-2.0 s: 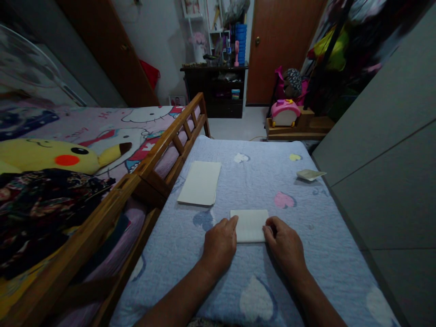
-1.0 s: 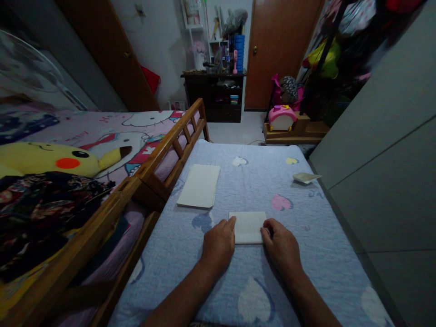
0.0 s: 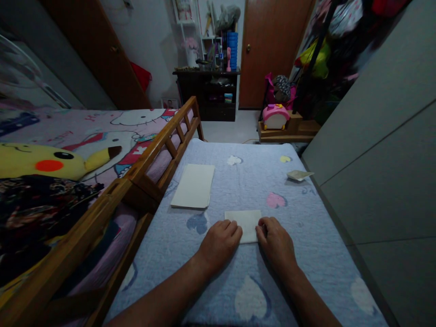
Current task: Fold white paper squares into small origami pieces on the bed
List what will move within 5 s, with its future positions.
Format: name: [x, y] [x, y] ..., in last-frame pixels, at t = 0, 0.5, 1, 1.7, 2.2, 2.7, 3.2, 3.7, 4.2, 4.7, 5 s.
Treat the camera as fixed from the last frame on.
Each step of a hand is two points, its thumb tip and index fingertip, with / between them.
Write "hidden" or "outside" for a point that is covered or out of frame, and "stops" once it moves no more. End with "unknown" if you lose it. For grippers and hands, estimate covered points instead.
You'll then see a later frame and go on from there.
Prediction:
folded white paper sheet: [244, 226] [243, 227] [242, 227] [244, 227] [243, 226] [242, 228] [243, 227] [243, 225] [245, 238] [241, 238] [237, 237]
left hand: [237, 237]/[239, 236] [249, 278]/[247, 237] [230, 278]/[232, 245] [223, 270]/[230, 246] [239, 274]/[244, 246] [227, 269]/[232, 247] [226, 257]/[233, 242] [242, 243]/[244, 243] [237, 237]/[241, 237] [229, 255]/[236, 258] [226, 252]/[229, 256]
right hand: [260, 227]/[258, 228] [256, 229]/[254, 233] [240, 236]/[251, 230] [263, 235]/[265, 225] [252, 238]/[252, 222] [258, 238]/[256, 216] [266, 247]/[256, 226] [258, 241]/[252, 242] [258, 251]/[251, 248] [253, 259]/[246, 259] [256, 245]/[250, 247]

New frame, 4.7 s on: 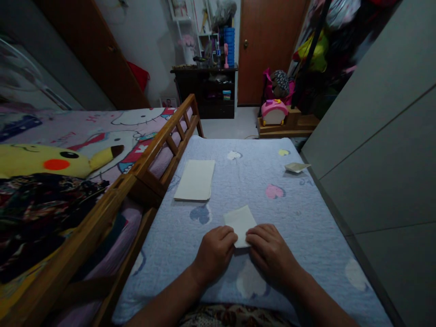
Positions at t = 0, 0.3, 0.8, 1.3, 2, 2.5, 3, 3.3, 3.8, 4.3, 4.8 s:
folded white paper sheet: [241, 226] [238, 225] [237, 224] [237, 223] [238, 221] [240, 220] [240, 228] [243, 218] stops
left hand: [230, 241]/[237, 244] [227, 238]/[231, 242] [225, 231]/[228, 219] [226, 230]/[232, 229] [228, 230]/[232, 227] [227, 227]/[233, 226] [224, 236]/[232, 235] [226, 231]/[233, 231] [229, 226]/[230, 233] [228, 226]/[228, 213] [227, 223]/[229, 217]
right hand: [253, 244]/[246, 244] [255, 232]/[250, 234] [249, 221]/[251, 226] [249, 219]/[249, 221] [249, 218]/[248, 215] [257, 225]/[253, 224] [263, 234]/[255, 233] [262, 230]/[254, 227] [253, 219]/[253, 225] [251, 219]/[254, 225] [252, 217]/[252, 213]

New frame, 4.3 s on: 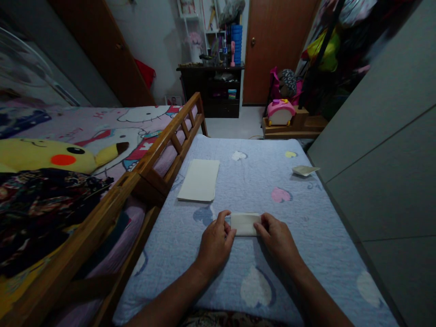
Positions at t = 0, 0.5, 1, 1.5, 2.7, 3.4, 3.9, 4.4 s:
left hand: [232, 230]/[232, 216] [232, 226]/[234, 219] [233, 228]/[236, 223] [232, 230]/[236, 222] [231, 231]/[236, 224] stops
right hand: [257, 223]/[259, 229] [258, 220]/[258, 216] [257, 220]/[259, 216] [257, 220]/[259, 216] [258, 220]/[262, 211] [250, 222]/[250, 226] [238, 226]/[249, 223] [247, 228]/[253, 223]

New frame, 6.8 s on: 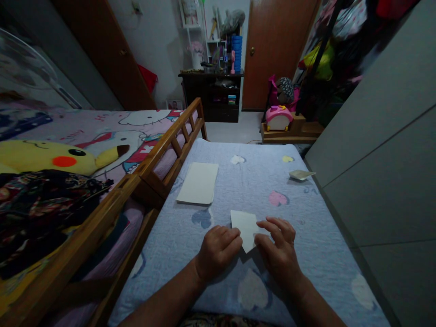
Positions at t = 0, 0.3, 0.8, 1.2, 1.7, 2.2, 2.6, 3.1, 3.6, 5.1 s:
folded white paper sheet: [246, 229] [249, 220] [246, 221] [246, 218] stops
left hand: [238, 240]/[242, 242] [237, 230]/[242, 229] [236, 232]/[241, 230] [237, 229]/[239, 229] [236, 225]/[238, 227] [230, 233]/[238, 223] [234, 242]/[241, 231] stops
right hand: [261, 238]/[254, 240] [262, 235]/[254, 238] [255, 238]/[249, 237] [253, 230]/[252, 236] [255, 228]/[255, 234] [255, 227]/[255, 233] [255, 227]/[255, 233] [255, 227]/[255, 233] [255, 227]/[255, 233] [250, 226]/[250, 229]

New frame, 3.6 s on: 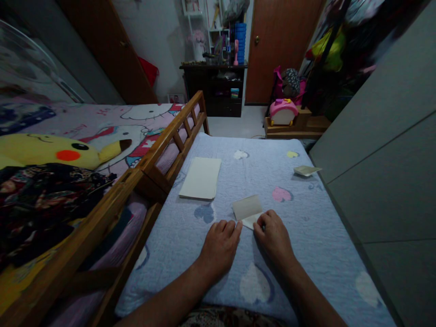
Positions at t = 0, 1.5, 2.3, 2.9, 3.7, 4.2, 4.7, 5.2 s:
folded white paper sheet: [249, 213] [247, 211] [248, 214] [250, 216] [251, 217] [253, 219] [252, 226] [250, 228]
left hand: [235, 237]/[242, 223] [234, 238]/[243, 224] [235, 238]/[240, 224] [238, 232]/[241, 221] [242, 213]/[238, 202] [248, 207]/[247, 208] [243, 210]/[243, 213] [238, 210]/[241, 213]
right hand: [258, 222]/[258, 228] [252, 222]/[253, 224] [265, 230]/[261, 217] [257, 211]/[261, 194] [262, 215]/[260, 212] [258, 206]/[257, 205] [256, 207]/[251, 207] [250, 217]/[249, 220]

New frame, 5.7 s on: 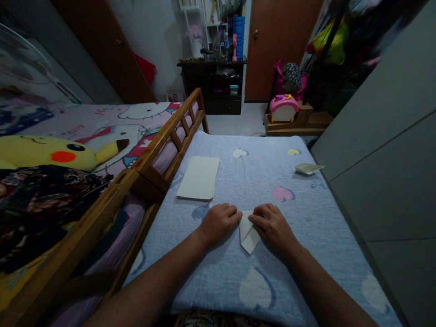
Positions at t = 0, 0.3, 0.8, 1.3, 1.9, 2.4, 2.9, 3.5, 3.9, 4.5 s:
left hand: [238, 220]/[242, 218] [238, 228]/[246, 222] [240, 236]/[247, 226] [241, 235]/[245, 226] [240, 235]/[244, 226] [240, 236]/[246, 225] [240, 236]/[248, 223] stops
right hand: [252, 221]/[247, 221] [252, 221]/[247, 221] [252, 223]/[246, 221] [252, 223]/[247, 222] [254, 222]/[251, 224] [254, 223]/[251, 226] [253, 224]/[251, 228] [261, 228]/[251, 229] stops

